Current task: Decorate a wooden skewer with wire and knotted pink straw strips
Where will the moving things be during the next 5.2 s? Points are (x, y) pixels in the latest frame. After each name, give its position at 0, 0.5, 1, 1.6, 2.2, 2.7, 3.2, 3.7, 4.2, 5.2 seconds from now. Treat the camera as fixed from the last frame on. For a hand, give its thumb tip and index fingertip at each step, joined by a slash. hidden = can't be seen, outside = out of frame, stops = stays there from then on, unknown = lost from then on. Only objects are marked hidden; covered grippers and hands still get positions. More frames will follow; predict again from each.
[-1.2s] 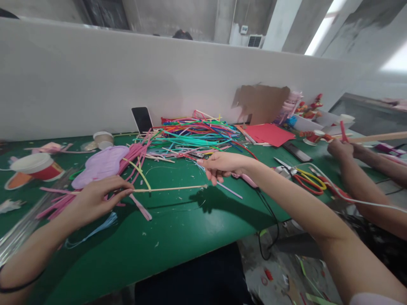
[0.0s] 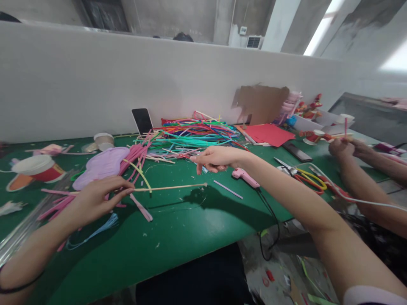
wooden skewer with thin wire: (162, 188) (161, 188) (162, 183) (161, 185) (161, 188) (163, 189) (159, 172) (155, 154) (170, 161) (168, 162)
right hand: (189, 159)/(200, 176) (188, 160)/(200, 174) (197, 150)/(207, 167) (194, 150)/(197, 169) (193, 147)/(197, 167) (189, 156)/(203, 164) (216, 131)/(208, 143) (185, 155)/(183, 154) (216, 139)/(208, 152) (213, 144)/(206, 159)

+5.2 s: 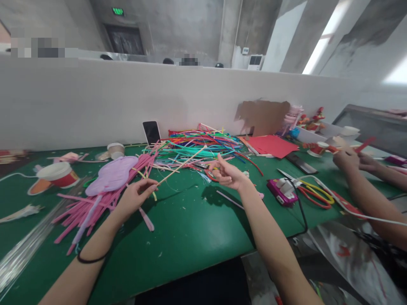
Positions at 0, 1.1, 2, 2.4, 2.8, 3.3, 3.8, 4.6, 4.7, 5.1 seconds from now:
wooden skewer with thin wire: (174, 171) (175, 172) (175, 174) (173, 174) (175, 175) (154, 158) (157, 162) (173, 169) stops
pink hot glue gun: (259, 194) (259, 194) (259, 194) (259, 194) (259, 194) (259, 194) (259, 194) (244, 184) (244, 184) (257, 159)
left hand: (160, 187)/(159, 186) (160, 187)/(159, 187) (160, 189)/(159, 188) (157, 189)/(157, 188) (158, 189)/(158, 189) (152, 182)/(152, 181) (154, 184)/(151, 181) (162, 189)/(161, 187) (163, 189)/(162, 187) (160, 187)/(158, 187)
right hand: (216, 155)/(210, 169) (215, 157)/(211, 167) (215, 158)/(216, 167) (213, 159)/(216, 169) (213, 161)/(219, 169) (213, 158)/(208, 160) (214, 165)/(213, 168) (246, 188)/(252, 186) (246, 187)/(251, 186) (252, 163)/(245, 166)

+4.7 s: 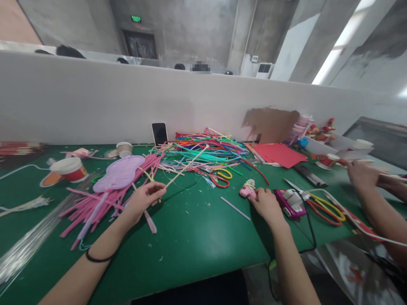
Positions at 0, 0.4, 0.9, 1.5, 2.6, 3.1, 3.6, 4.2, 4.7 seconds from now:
pink hot glue gun: (249, 192) (265, 168) (239, 177) stops
right hand: (251, 196)/(256, 194) (261, 172)/(253, 174) (230, 180)/(229, 179) stops

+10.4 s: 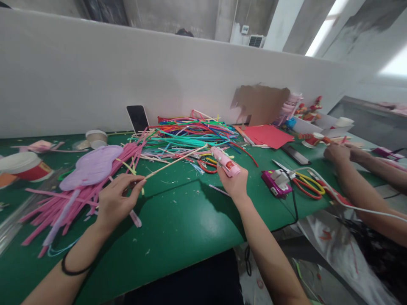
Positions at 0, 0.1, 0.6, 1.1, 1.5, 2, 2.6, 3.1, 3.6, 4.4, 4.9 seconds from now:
wooden skewer with thin wire: (167, 166) (167, 166) (167, 165) (166, 166) (166, 166) (163, 168) (162, 167) (160, 166) (157, 164) stops
pink hot glue gun: (226, 162) (226, 162) (225, 162) (226, 162) (230, 162) (237, 157) (233, 160) stops
left hand: (144, 184)/(144, 181) (144, 184)/(144, 182) (144, 183)/(144, 181) (144, 183)/(144, 181) (144, 183)/(144, 181) (139, 179)/(140, 176) (136, 178)/(138, 174) (135, 177)/(136, 174) (131, 176)/(133, 173) stops
right hand: (219, 166)/(219, 168) (219, 166)/(219, 168) (219, 166)/(218, 167) (220, 166)/(220, 167) (221, 165)/(221, 169) (224, 161)/(223, 171) (219, 166)/(220, 176) stops

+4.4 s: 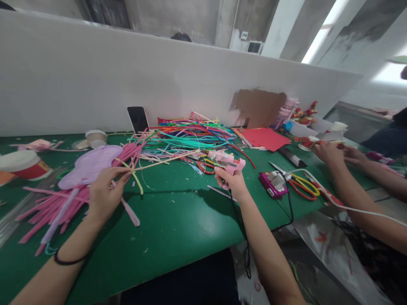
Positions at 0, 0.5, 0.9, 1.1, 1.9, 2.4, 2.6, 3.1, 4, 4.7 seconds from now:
wooden skewer with thin wire: (155, 164) (154, 164) (154, 164) (154, 164) (151, 164) (151, 164) (149, 165) (149, 165) (132, 171) (128, 171)
pink hot glue gun: (228, 161) (227, 161) (227, 161) (227, 161) (222, 163) (220, 163) (223, 162) (221, 163) (211, 169) (212, 169)
right hand: (214, 168)/(217, 177) (214, 168)/(218, 177) (214, 168)/(217, 177) (214, 168)/(217, 177) (211, 170)/(215, 177) (210, 171)/(215, 177) (211, 169)/(215, 177) (210, 170)/(214, 177) (210, 177)/(212, 178) (211, 176)/(212, 177)

